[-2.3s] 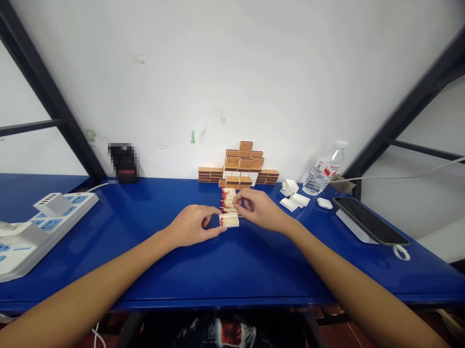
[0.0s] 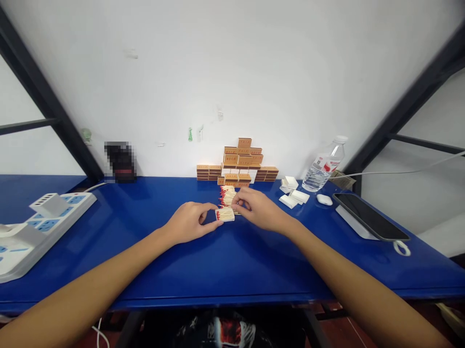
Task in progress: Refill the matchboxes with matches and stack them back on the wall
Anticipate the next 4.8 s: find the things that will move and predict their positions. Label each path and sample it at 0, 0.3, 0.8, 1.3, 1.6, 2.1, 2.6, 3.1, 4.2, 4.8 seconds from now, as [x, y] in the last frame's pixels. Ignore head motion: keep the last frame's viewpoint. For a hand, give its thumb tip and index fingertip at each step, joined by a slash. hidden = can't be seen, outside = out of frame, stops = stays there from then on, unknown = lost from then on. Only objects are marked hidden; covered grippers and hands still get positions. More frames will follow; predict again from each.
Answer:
open white matchbox tray: [225, 215] [226, 219] [225, 221] [229, 228] [228, 225] [225, 222] [227, 225] [224, 221] [228, 228] [226, 224]
left hand: [220, 222]/[219, 213] [221, 225]/[219, 216] [221, 228]/[219, 218] [224, 236]/[223, 227] [223, 233]/[221, 224] [222, 230]/[220, 221] [222, 233]/[220, 223] [221, 228]/[218, 219] [223, 235]/[221, 226] [223, 232]/[220, 223]
right hand: [234, 206]/[235, 209] [242, 214]/[244, 213] [233, 210]/[235, 213] [237, 212]/[237, 212] [235, 214]/[237, 216] [233, 210]/[236, 214] [236, 213]/[239, 214] [230, 215]/[232, 218] [233, 213]/[235, 214] [240, 213]/[242, 215]

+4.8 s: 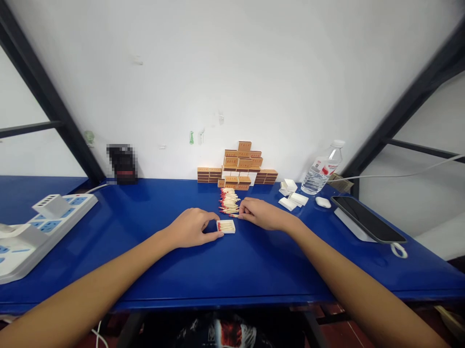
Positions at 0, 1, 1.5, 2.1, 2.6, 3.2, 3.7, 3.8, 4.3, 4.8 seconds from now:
red-tipped matchstick: [232, 216] [225, 223] [226, 223] [225, 222] hidden hidden hidden hidden hidden hidden
right hand: [240, 215]/[242, 217] [230, 223]/[231, 224] [233, 221]/[235, 223] [231, 221]/[232, 223] [231, 219]/[233, 222] [231, 216]/[235, 219] [230, 222]/[231, 222] [229, 223]/[230, 223] [231, 215]/[232, 217] [241, 207]/[241, 208]

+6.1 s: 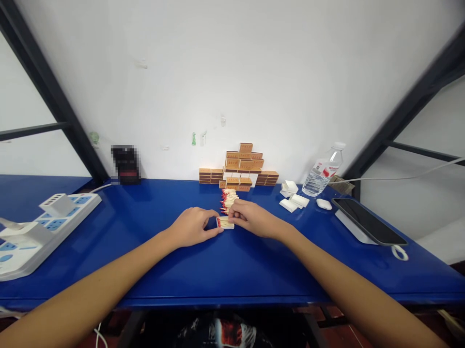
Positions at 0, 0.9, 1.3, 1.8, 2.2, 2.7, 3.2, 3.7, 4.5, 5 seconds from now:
red-tipped matchstick: hidden hidden hidden hidden hidden hidden [230, 211] [224, 221] [225, 222] hidden
right hand: [231, 220]/[233, 221] [232, 220]/[232, 224] [232, 222]/[231, 224] [232, 224]/[231, 224] [238, 213]/[237, 215] [238, 213]/[239, 215] [237, 211]/[239, 213] [231, 220]/[232, 222] stops

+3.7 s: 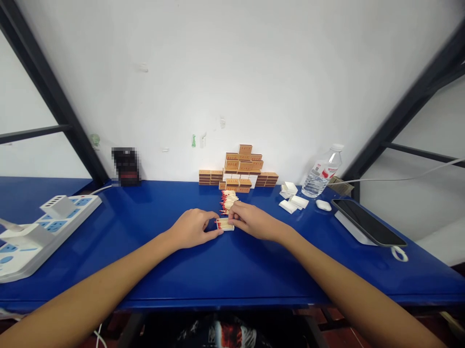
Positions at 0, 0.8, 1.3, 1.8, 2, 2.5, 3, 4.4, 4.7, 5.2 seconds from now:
right hand: [231, 221]/[232, 223] [231, 222]/[231, 224] [228, 224]/[229, 225] [230, 221]/[231, 222] [231, 220]/[231, 222] [242, 201]/[245, 204] [232, 224]/[232, 224] stops

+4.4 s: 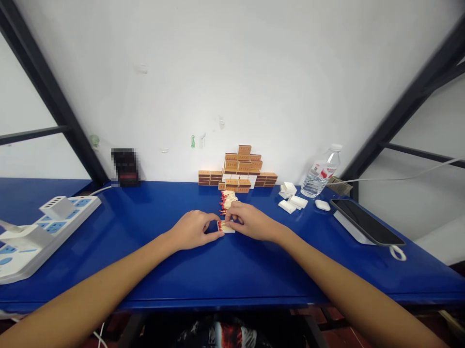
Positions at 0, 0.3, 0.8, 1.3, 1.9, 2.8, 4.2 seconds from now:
right hand: [228, 223]/[229, 224] [229, 223]/[228, 224] [230, 221]/[229, 223] [240, 210]/[239, 212] [237, 215]/[238, 217] stops

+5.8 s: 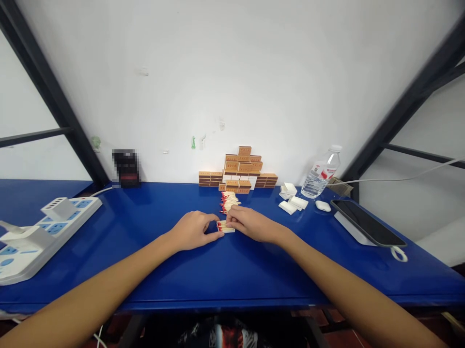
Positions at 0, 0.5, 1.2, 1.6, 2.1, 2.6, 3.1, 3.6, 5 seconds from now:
red-tipped matchstick: hidden hidden hidden hidden hidden [228, 215] [226, 223] [225, 224] hidden
right hand: [229, 223]/[231, 226] [227, 224]/[227, 225] [230, 221]/[230, 223] [236, 208]/[235, 210] [238, 215]/[239, 216] [235, 215]/[237, 218] [234, 225]/[235, 226] [231, 225]/[232, 228] [239, 214]/[241, 217]

